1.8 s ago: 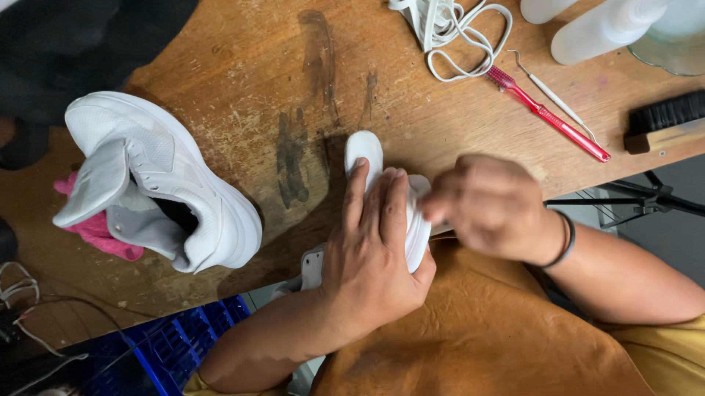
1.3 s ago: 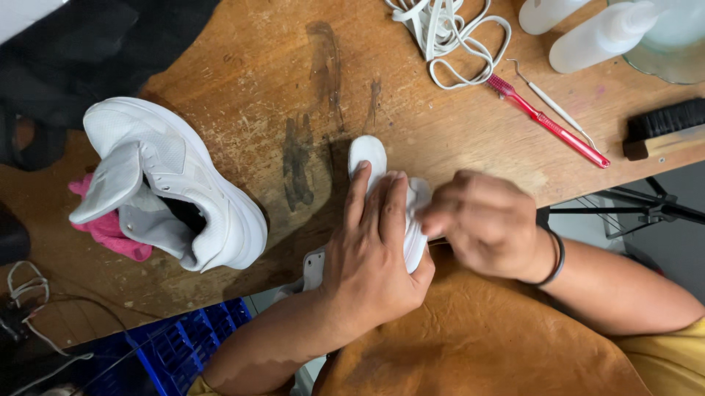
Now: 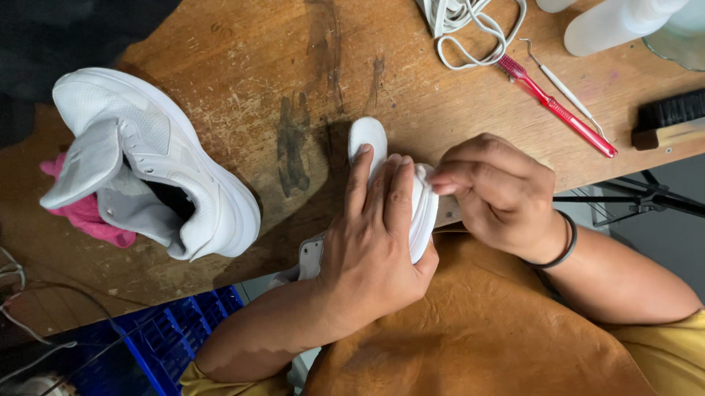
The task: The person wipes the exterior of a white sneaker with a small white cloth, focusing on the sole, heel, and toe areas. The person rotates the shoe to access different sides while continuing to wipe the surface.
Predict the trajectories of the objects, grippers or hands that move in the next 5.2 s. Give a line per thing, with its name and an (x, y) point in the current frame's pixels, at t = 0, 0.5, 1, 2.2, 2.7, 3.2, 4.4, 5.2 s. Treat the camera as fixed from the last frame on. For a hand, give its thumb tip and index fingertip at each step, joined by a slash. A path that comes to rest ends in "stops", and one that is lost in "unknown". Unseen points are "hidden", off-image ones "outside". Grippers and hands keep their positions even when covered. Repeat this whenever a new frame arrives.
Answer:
small white cloth: (426, 174) (422, 210) (419, 168) hidden outside (677, 14) (446, 193) (416, 238)
translucent plastic squeeze bottle: (615, 24) (615, 24) (615, 24) (639, 14) (630, 24) (607, 104) (615, 17) (615, 17)
left hand: (427, 244)/(408, 168) (427, 248)/(408, 168) (421, 242)/(402, 163) (423, 243)/(438, 181) (419, 238)/(434, 206) (423, 238)/(433, 203) (422, 238)/(408, 176) (422, 241)/(403, 174)
right hand: (456, 186)/(435, 191) (456, 239)/(429, 229) (451, 180)/(429, 188) outside outside (670, 39)/(678, 21) (466, 208)/(449, 203) (466, 290)/(421, 253)

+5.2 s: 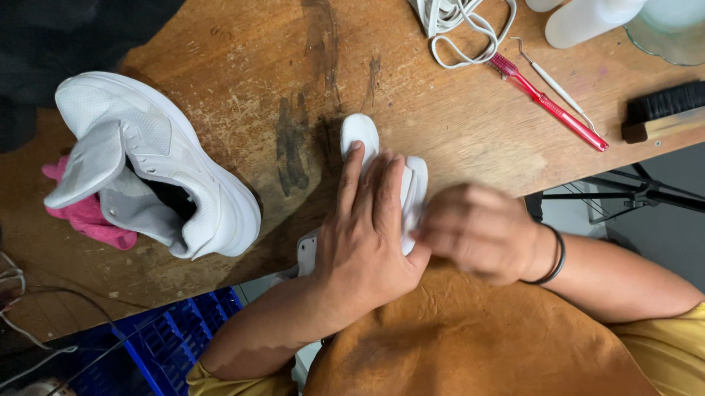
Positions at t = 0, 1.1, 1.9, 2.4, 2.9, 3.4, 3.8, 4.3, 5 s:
white sneaker: (381, 200) (384, 203) (390, 206) (386, 212) (406, 228) (373, 182) (370, 173) (376, 172) (387, 185)
small white cloth: (412, 228) (423, 171) (423, 192) (428, 157) (574, 213) (508, 168) (441, 257) (462, 233) (495, 169)
left hand: (418, 233)/(398, 167) (427, 227)/(403, 171) (430, 234)/(406, 176) (419, 236)/(400, 173) (452, 278)/(439, 277) (449, 216)/(430, 211) (453, 246)/(435, 204) (467, 235)/(440, 204) (478, 254)/(454, 238)
right hand: (461, 275)/(417, 243) (446, 194)/(433, 188) (462, 228)/(427, 213) (437, 159)/(431, 165) (600, 249)/(598, 230) (547, 188)/(510, 211) (525, 330)/(451, 272) (477, 265)/(479, 238) (534, 271)/(489, 247)

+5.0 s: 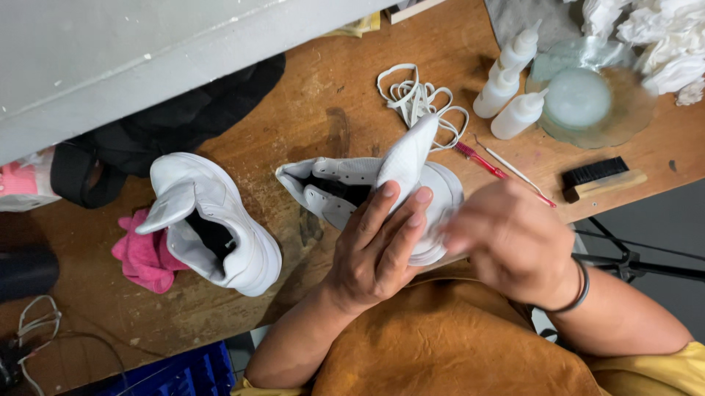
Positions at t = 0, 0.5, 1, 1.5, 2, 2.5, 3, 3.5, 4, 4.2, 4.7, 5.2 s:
white sneaker: (380, 198) (376, 233) (391, 232) (385, 229) stops
small white cloth: (456, 205) (470, 197) (491, 218) (459, 199) hidden hidden hidden (410, 234) (407, 230) hidden hidden hidden
left hand: (443, 251)/(418, 222) (453, 240)/(440, 189) (452, 276)/(440, 198) (415, 295)/(420, 200) (407, 275)/(420, 204) (410, 273)/(418, 201) (412, 278)/(418, 199) (412, 278)/(416, 198) (411, 276)/(415, 196) (410, 274)/(418, 197) (413, 274)/(417, 197) (409, 269)/(416, 196)
right hand: (468, 243)/(445, 238) (482, 194)/(469, 195) (501, 218)/(504, 216) (469, 202)/(467, 201) (448, 244)/(445, 215) (442, 231)/(421, 227) (445, 247)/(437, 221) (427, 251)/(413, 239) (420, 249)/(407, 238) (437, 212)/(442, 218) (419, 250)/(404, 239) (457, 215)/(446, 216)

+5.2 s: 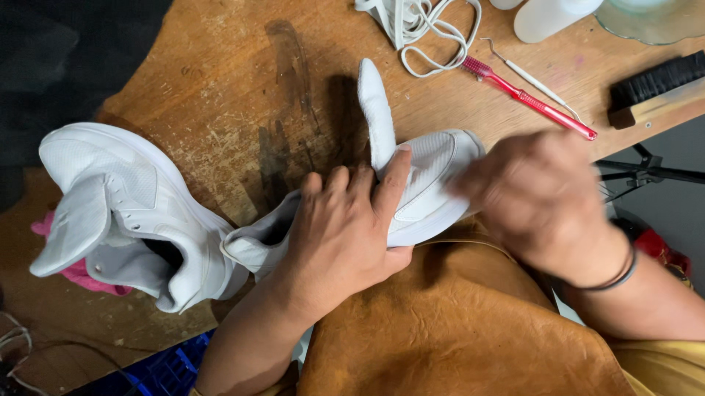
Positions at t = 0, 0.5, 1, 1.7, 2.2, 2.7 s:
small white cloth: hidden (431, 200) (472, 153) (493, 133) (479, 149) hidden
right hand: (467, 189)/(451, 191) (452, 227)/(433, 207) (493, 158)/(475, 159) (514, 138)/(509, 148) (498, 159)/(481, 157) (495, 206)/(459, 194)

